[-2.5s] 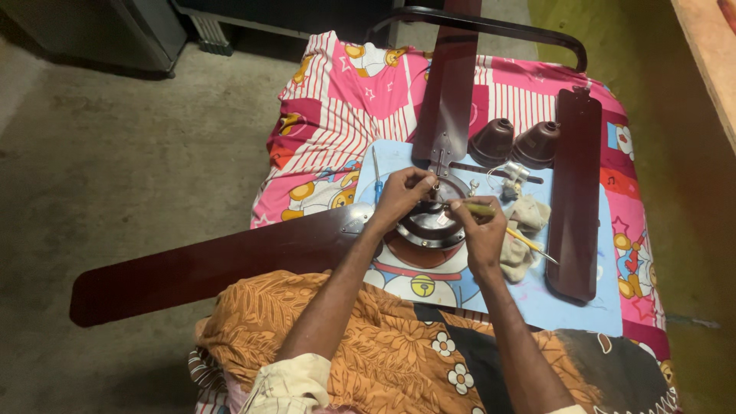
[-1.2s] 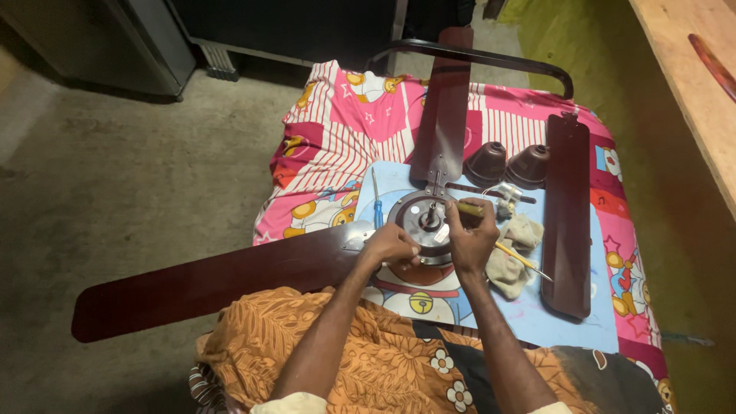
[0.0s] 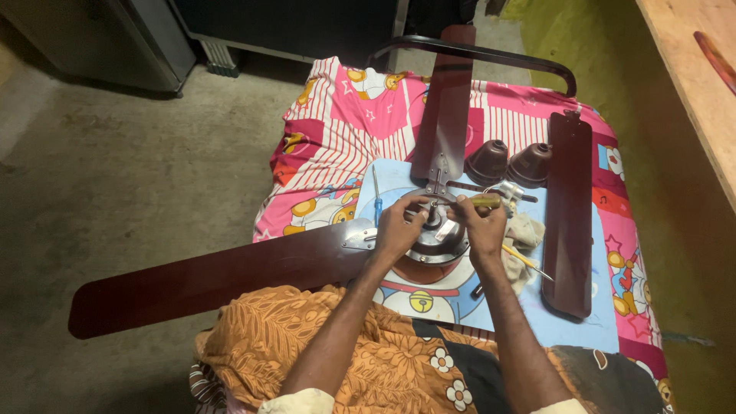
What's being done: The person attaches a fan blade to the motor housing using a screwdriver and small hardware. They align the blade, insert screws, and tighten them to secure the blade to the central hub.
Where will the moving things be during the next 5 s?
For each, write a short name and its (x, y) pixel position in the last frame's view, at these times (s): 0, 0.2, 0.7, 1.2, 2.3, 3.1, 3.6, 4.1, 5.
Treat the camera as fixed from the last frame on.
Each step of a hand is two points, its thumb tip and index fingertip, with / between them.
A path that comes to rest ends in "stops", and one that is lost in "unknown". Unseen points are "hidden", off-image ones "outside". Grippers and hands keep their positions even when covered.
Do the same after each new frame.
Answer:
olive-handled screwdriver: (476, 202) (477, 204) (474, 217) (484, 249) (488, 263) (493, 258) (486, 261) (489, 264) (505, 270)
left hand: (426, 214)/(426, 200) (426, 212)/(432, 196) (432, 224)/(434, 215) (437, 226)/(432, 222) (433, 230)/(428, 231) (444, 200)/(431, 203) (432, 226)/(419, 232) (426, 236)/(418, 243) (397, 204)/(393, 212)
right hand: (463, 197)/(471, 199) (464, 199)/(468, 200) (457, 213)/(464, 212) (471, 244)/(467, 244) (484, 263)/(487, 255) (490, 257)/(487, 247) (485, 259)/(480, 250) (487, 261)/(482, 252) (504, 260)/(498, 254)

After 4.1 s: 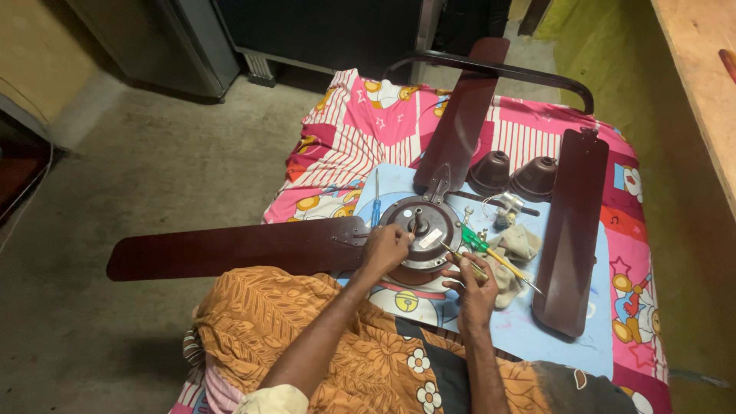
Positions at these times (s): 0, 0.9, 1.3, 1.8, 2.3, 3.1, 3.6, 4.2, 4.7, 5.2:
olive-handled screwdriver: (469, 266) (485, 273) (492, 276) (488, 283) (483, 282) (541, 275) (636, 290) (597, 299) (552, 279) (538, 275)
green-handled screwdriver with yellow shaft: (497, 256) (497, 256) (497, 256) (497, 256) (497, 256) (516, 258) (640, 252) (580, 262) (542, 257) (540, 256)
beige cloth rag: (512, 259) (512, 259) (512, 259) (512, 259) (512, 259) (518, 272) (584, 276) (563, 284) (560, 276) (564, 270)
dark metal downrod pipe: (469, 293) (469, 293) (469, 293) (469, 293) (469, 293) (469, 293) (469, 293) (506, 275) (468, 256) (398, 220)
left hand: (411, 234)/(403, 240) (382, 199)/(378, 207) (400, 236)/(397, 216) (420, 255)/(418, 245) (405, 241)/(453, 258) (409, 248)/(408, 220) (432, 280)/(439, 270) (486, 305)/(477, 293) (446, 296)/(455, 295) (396, 268)/(398, 244)
right hand: (466, 262)/(464, 254) (483, 262)/(479, 257) (491, 266)/(482, 268) (498, 265)/(485, 276) (507, 263)/(485, 273) (529, 268)/(533, 265) (633, 275)/(622, 269) (580, 285)/(585, 278) (536, 277)/(536, 268) (529, 276)/(533, 265)

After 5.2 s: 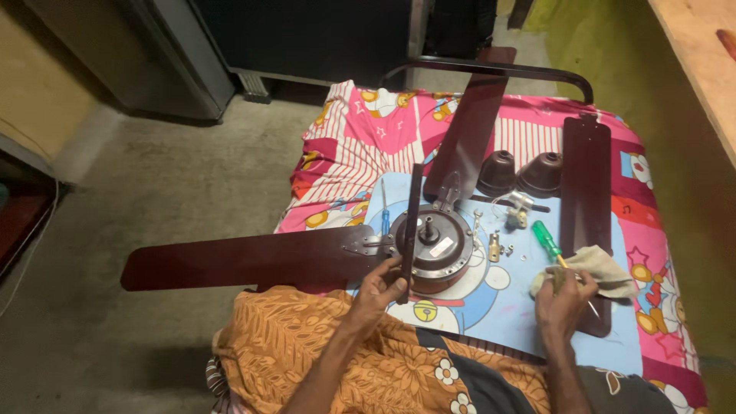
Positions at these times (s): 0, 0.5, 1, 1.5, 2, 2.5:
olive-handled screwdriver: (559, 279) (479, 300) (493, 289) stops
dark metal downrod pipe: (411, 232) (466, 278) (479, 287) (479, 283) stops
left hand: (412, 282)/(412, 257) (456, 337)/(451, 306) (452, 317)/(462, 327) (452, 322)/(462, 315) (462, 341)/(457, 308) (455, 323)/(461, 313)
right hand: (549, 280)/(553, 268) (456, 295)/(453, 286) (484, 280)/(465, 271) (484, 280)/(466, 268) (478, 282)/(473, 261) (481, 284)/(476, 263)

